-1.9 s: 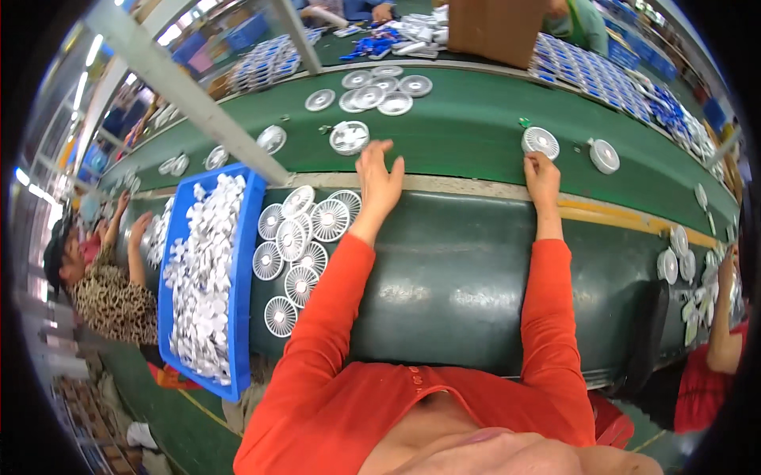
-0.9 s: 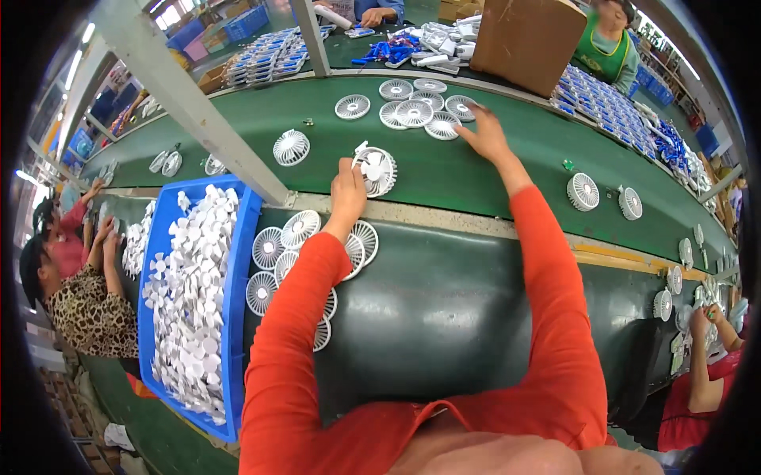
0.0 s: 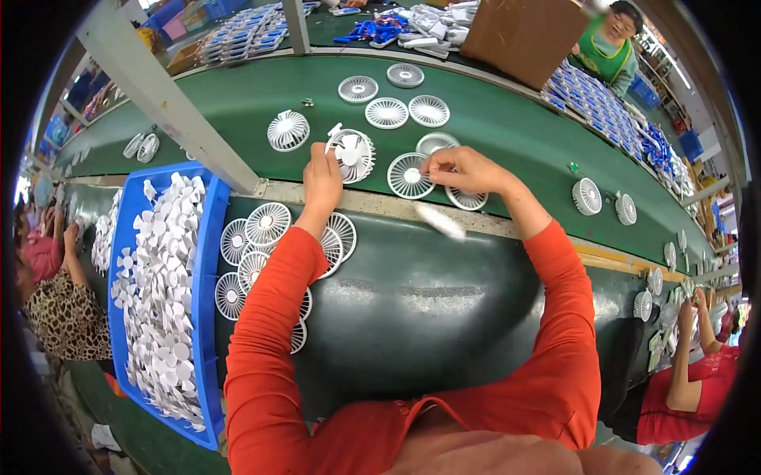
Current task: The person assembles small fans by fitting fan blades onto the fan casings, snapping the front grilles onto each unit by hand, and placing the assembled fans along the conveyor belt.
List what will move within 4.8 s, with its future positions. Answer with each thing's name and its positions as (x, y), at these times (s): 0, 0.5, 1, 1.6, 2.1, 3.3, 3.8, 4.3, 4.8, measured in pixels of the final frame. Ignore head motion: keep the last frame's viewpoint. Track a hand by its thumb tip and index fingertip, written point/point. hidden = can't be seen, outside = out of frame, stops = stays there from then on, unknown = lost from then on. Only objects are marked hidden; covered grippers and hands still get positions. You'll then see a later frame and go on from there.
white fan casing with blades: (351, 156) (351, 161) (350, 155) (409, 104) (411, 161) (387, 289) (390, 295) stops
white fan casing with blades: (288, 131) (288, 131) (288, 131) (288, 131) (288, 131) (288, 131) (422, 140) (440, 170) (397, 263)
round white fan grille: (440, 221) (386, 343) stops
round white fan grille: (410, 176) (442, 311) stops
round white fan grille: (358, 89) (380, 84) (409, 266) stops
round white fan grille: (386, 113) (398, 117) (456, 256) stops
round white fan grille: (428, 110) (428, 110) (428, 110) (466, 149) (440, 151) (493, 299) stops
round white fan grille: (405, 75) (405, 75) (405, 75) (410, 107) (413, 132) (443, 230) (443, 230) (443, 230) (437, 236)
round white fan grille: (438, 148) (489, 197) (489, 197) (489, 197) (489, 197) (489, 197) (513, 217) (447, 301) (447, 301)
round white fan grille: (467, 192) (501, 199) (534, 207) (534, 207) (534, 207) (534, 207) (566, 205) (466, 357) (466, 357)
left hand: (329, 150)/(325, 149) (328, 156)/(327, 155) (329, 150)/(326, 148) (395, 93)/(392, 92) (402, 144)/(398, 147) (392, 262)/(390, 253) (411, 157)/(396, 115) (395, 150)/(406, 144) (408, 207)/(416, 160)
right hand: (431, 173)/(432, 172) (386, 110)/(389, 94) (446, 147)/(447, 150) (462, 165)/(468, 141) (445, 181)/(445, 191) (514, 162)/(513, 153) (501, 219)/(503, 200) (491, 257)/(489, 211) (474, 270)/(465, 232)

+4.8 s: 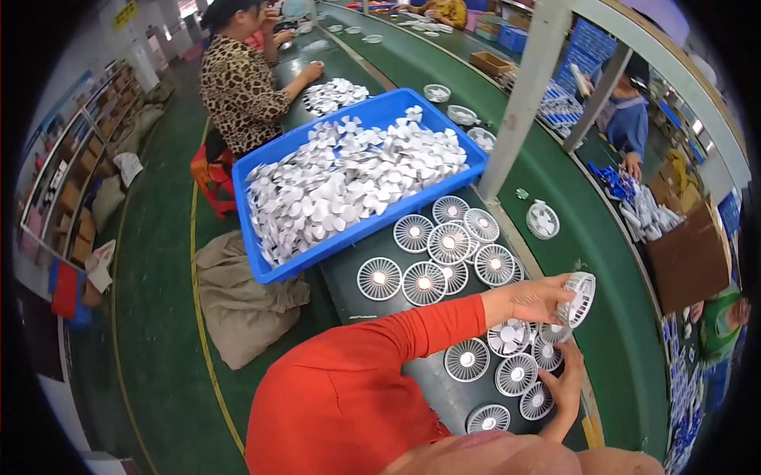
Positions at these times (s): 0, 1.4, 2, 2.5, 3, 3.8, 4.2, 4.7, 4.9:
white fan casing with blades: (577, 299) (533, 322) (571, 344) (596, 364) (622, 376) (638, 393) stops
white fan casing with blades: (542, 220) (542, 220) (542, 220) (542, 220) (585, 294) (566, 296) (563, 309) (566, 328) (572, 324)
round white fan grille: (547, 350) (547, 350) (547, 350) (547, 350) (547, 350) (538, 358) (571, 356) (566, 335) hidden
round white fan grille: (554, 329) (539, 323) (565, 340) hidden hidden hidden hidden hidden hidden
left hand: (569, 294)/(585, 278) (529, 310)/(535, 298) (547, 329)/(560, 304) (555, 321)/(567, 299) (581, 308)/(577, 295) (570, 275)/(568, 276) (564, 282)/(573, 292) (570, 301)/(577, 312) (574, 305)/(579, 310)
right hand: (539, 376)/(559, 347) (530, 333)/(544, 301) (560, 359)/(565, 310) (558, 344)/(576, 319) (598, 350)/(617, 357) (522, 359)/(547, 337) (581, 351)/(589, 349) (543, 330)/(571, 314) (558, 337)/(586, 311)

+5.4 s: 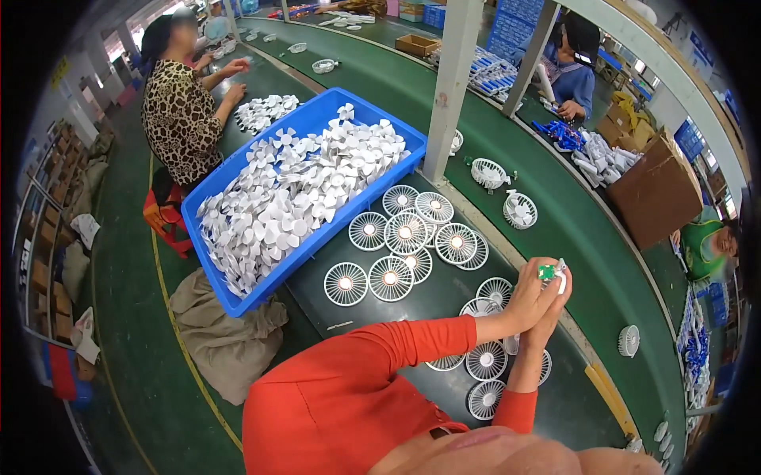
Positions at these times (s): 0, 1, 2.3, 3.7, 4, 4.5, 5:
white fan casing with blades: (559, 277) (651, 377) stops
white fan casing with blades: (520, 210) (538, 244) (553, 294) (650, 361) stops
white fan casing with blades: (489, 173) (489, 173) (489, 173) (554, 261) (560, 283) (550, 307) (573, 312)
round white fan grille: (539, 366) (539, 366) (539, 366) (541, 360) (568, 316) (536, 303) hidden
round white fan grille: (517, 333) (514, 336) (547, 296) hidden hidden hidden hidden
left hand: (553, 282)/(552, 264) (524, 229)/(528, 218) (537, 262)/(550, 273) (550, 239)/(549, 235) (551, 257)/(552, 251) (530, 262)/(541, 276) (535, 281)/(542, 274)
right hand: (559, 290)/(559, 267) (496, 352)/(515, 308) (527, 300)/(557, 277) (519, 371)/(538, 353) (559, 316)/(567, 307) (513, 306)/(552, 282) (529, 302)/(549, 283)

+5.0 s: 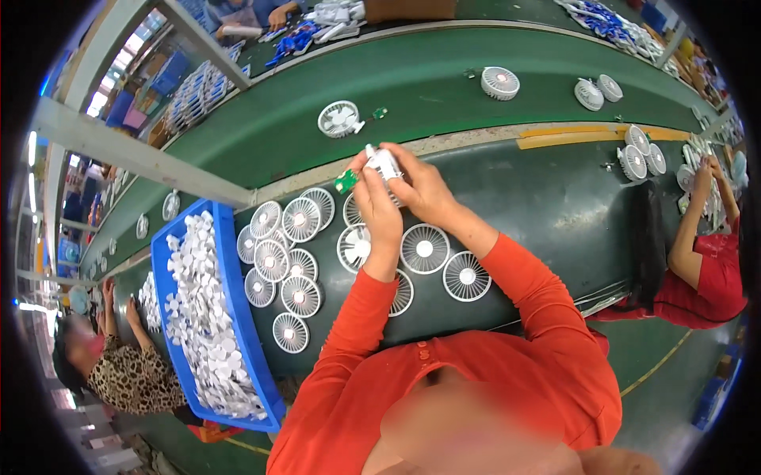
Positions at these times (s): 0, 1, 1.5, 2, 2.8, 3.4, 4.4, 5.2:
white fan casing with blades: (356, 248) (356, 248) (356, 248) (356, 248) (356, 248) (365, 250) (401, 159) (415, 136)
white fan casing with blades: (383, 167) (590, 92) stops
white fan casing with blades: (339, 119) (368, 120) (366, 140) (381, 172) (382, 163) (537, 105) stops
round white fan grille: (424, 248) (415, 259) (422, 187) (385, 169) (387, 169) hidden hidden hidden
round white fan grille: (466, 275) (466, 275) (466, 275) (466, 275) (466, 275) (466, 275) (364, 180) (376, 169)
left hand: (359, 171)/(365, 154) (353, 113)/(352, 107) (352, 152)/(352, 132) (350, 153)/(374, 144) (364, 161)/(350, 137) (358, 233)/(353, 223) (344, 162)/(361, 146) (384, 183)/(354, 166)
right hand: (382, 185)/(384, 148) (433, 289)/(407, 256) (431, 178)/(427, 178) (388, 169)/(381, 137) (386, 156)/(373, 137) (434, 267)/(412, 233) (376, 198)/(358, 167) (387, 147)/(376, 132)

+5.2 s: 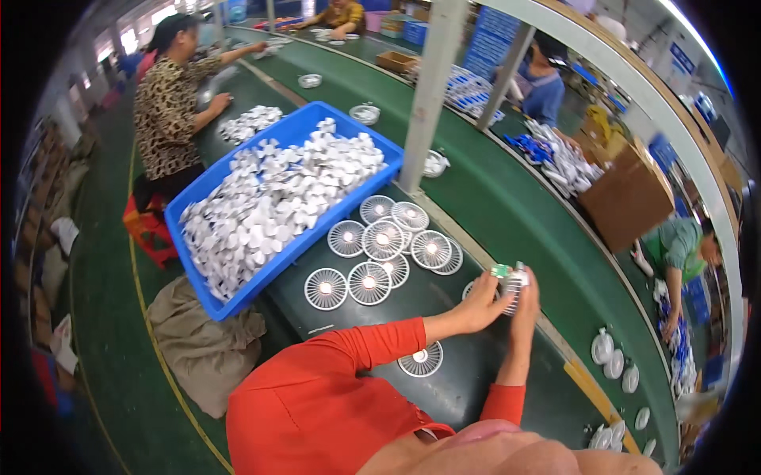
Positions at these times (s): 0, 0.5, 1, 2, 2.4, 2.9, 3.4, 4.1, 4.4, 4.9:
white fan casing with blades: (514, 289) (573, 334) stops
white fan casing with blades: (433, 164) (433, 164) (433, 164) (458, 191) (497, 225) (530, 298) (547, 302) (565, 305) (588, 305) (595, 309)
round white fan grille: (473, 292) (473, 298) (483, 296) (482, 294) (516, 290) (551, 305) (526, 290) hidden hidden hidden
left hand: (503, 299)/(501, 270) (412, 385)/(445, 360) (427, 285)/(434, 246) (448, 184)/(445, 170) (480, 206)/(479, 206) (502, 256)/(510, 260) (504, 248)/(513, 250) (517, 287)/(520, 257) (511, 296)/(518, 277) (509, 297)/(517, 282)
right hand: (524, 283)/(525, 268) (457, 307)/(468, 279) (462, 303)/(482, 274) (452, 303)/(472, 275) (493, 287)/(508, 269) (537, 286)/(547, 275) (493, 285)/(522, 260) (525, 273)/(534, 266) (538, 293)/(565, 288) (543, 289)/(546, 289)

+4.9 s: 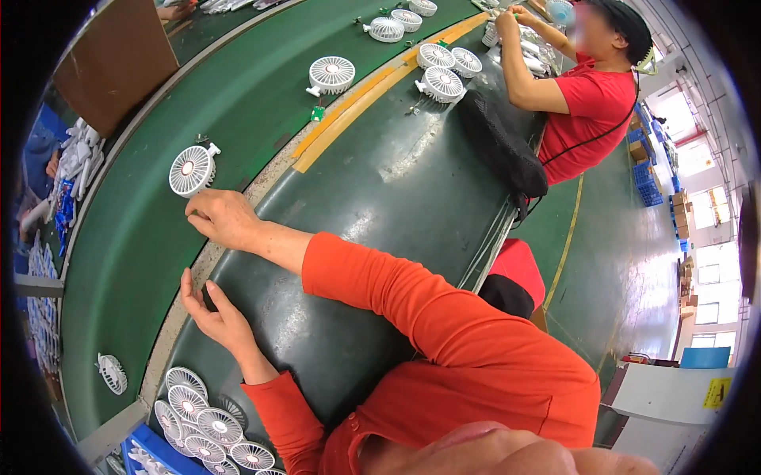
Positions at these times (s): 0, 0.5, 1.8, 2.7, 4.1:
white fan casing with blades: (112, 373) (112, 373) (112, 373) (112, 373) (185, 282)
left hand: (205, 285)/(185, 272) (211, 286)/(189, 273) (207, 286)/(186, 272) (213, 285)/(192, 272) (196, 280)/(160, 267)

